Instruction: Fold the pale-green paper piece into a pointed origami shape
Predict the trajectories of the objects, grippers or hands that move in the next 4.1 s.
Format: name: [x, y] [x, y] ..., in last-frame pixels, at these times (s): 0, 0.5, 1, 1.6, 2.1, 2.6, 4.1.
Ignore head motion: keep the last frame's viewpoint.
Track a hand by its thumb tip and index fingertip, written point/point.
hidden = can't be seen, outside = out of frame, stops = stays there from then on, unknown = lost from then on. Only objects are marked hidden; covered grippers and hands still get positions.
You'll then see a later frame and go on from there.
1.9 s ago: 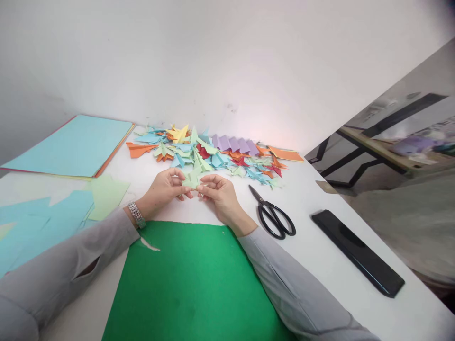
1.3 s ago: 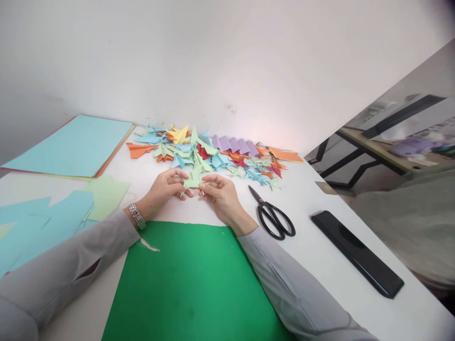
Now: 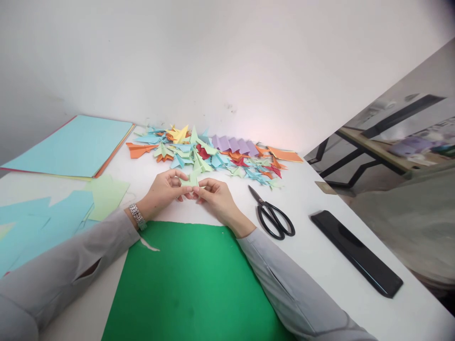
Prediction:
left hand: [199, 188]/[187, 181] [199, 191]/[187, 181] [199, 190]/[186, 178] [199, 190]/[187, 180] [196, 188]/[186, 178] [196, 188]/[186, 179] [193, 181]/[189, 174]

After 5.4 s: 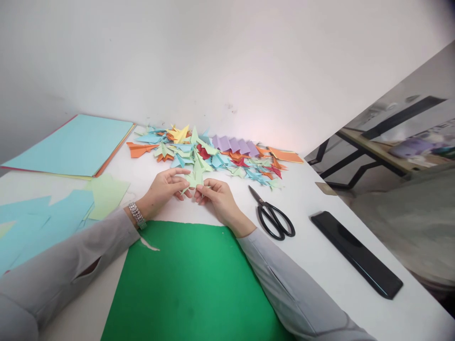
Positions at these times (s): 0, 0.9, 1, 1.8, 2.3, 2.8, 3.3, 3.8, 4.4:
left hand: [194, 183]/[191, 173] [195, 187]/[192, 173] [196, 187]/[192, 173] [197, 188]/[191, 171] [189, 175]/[188, 177] [191, 193]/[194, 170] [192, 191]/[196, 184] [189, 184]/[189, 176] [197, 191]/[195, 182]
right hand: [195, 185]/[199, 193] [195, 187]/[199, 194] [196, 187]/[201, 194] [198, 181]/[198, 189] [198, 181]/[199, 187] [200, 181]/[201, 188] [210, 171]/[202, 174] [196, 190]/[194, 172] [196, 188]/[196, 181]

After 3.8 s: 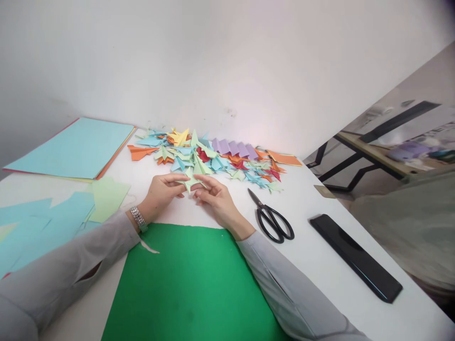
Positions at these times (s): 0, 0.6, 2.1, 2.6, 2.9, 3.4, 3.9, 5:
left hand: [189, 187]/[189, 179] [197, 194]/[195, 185] [197, 190]/[182, 187] [196, 189]/[183, 182] [196, 188]/[183, 180] [193, 185]/[187, 177] stops
right hand: [196, 193]/[194, 175] [196, 191]/[196, 184] [192, 190]/[196, 187] [192, 189]/[198, 189] [191, 188]/[197, 190] stops

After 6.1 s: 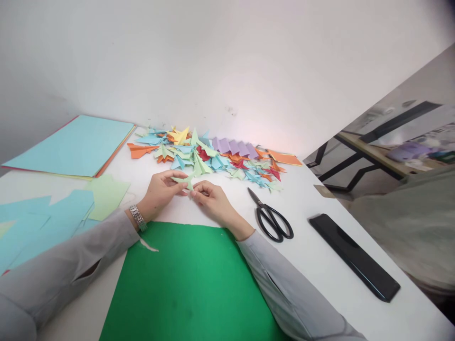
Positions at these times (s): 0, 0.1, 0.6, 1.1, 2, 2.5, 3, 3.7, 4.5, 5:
left hand: [194, 185]/[187, 177] [193, 183]/[186, 176] [194, 186]/[189, 179] [197, 189]/[190, 183] [197, 189]/[190, 185] [194, 186]/[189, 184] [190, 175]/[188, 183] [193, 184]/[188, 182] stops

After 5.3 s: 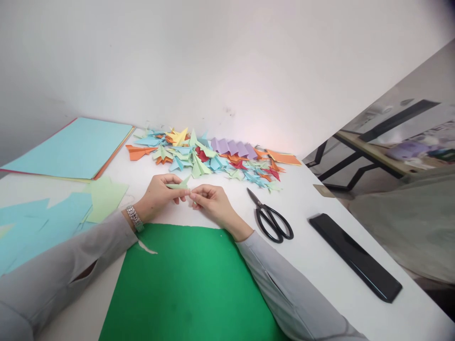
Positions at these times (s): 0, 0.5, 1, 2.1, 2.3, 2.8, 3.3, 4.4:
pale-green folded paper piece: [182, 187] [183, 189] [188, 203] [187, 195] [186, 197] [188, 194] [196, 184] [192, 182]
left hand: [193, 193]/[182, 186] [195, 189]/[184, 194] [197, 202]/[187, 205] [197, 196]/[189, 201] [199, 196]/[189, 202] [199, 194]/[187, 199] [208, 181]/[192, 191] [200, 176]/[187, 185]
right hand: [188, 194]/[190, 198] [187, 195]/[191, 203] [185, 196]/[193, 200] [193, 185]/[194, 205] [190, 188]/[192, 205] [191, 185]/[205, 203] [197, 174]/[202, 196] [189, 181]/[198, 198]

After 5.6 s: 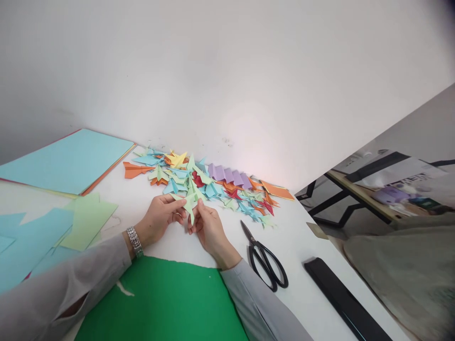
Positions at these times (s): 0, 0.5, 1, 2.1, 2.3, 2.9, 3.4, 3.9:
pale-green folded paper piece: [191, 202] [190, 201] [191, 198] [189, 205] [189, 207] [187, 211] [183, 215] [183, 215]
left hand: [190, 201]/[184, 208] [187, 200]/[182, 198] [189, 200]/[183, 201] [192, 209]/[186, 205] [193, 209]/[186, 208] [194, 207]/[184, 207] stops
right hand: [197, 198]/[192, 220] [191, 203]/[190, 218] [200, 199]/[201, 219] [191, 207]/[192, 205] [192, 208]/[192, 206] [187, 207]/[188, 221] [185, 211]/[188, 227] [186, 213]/[188, 228]

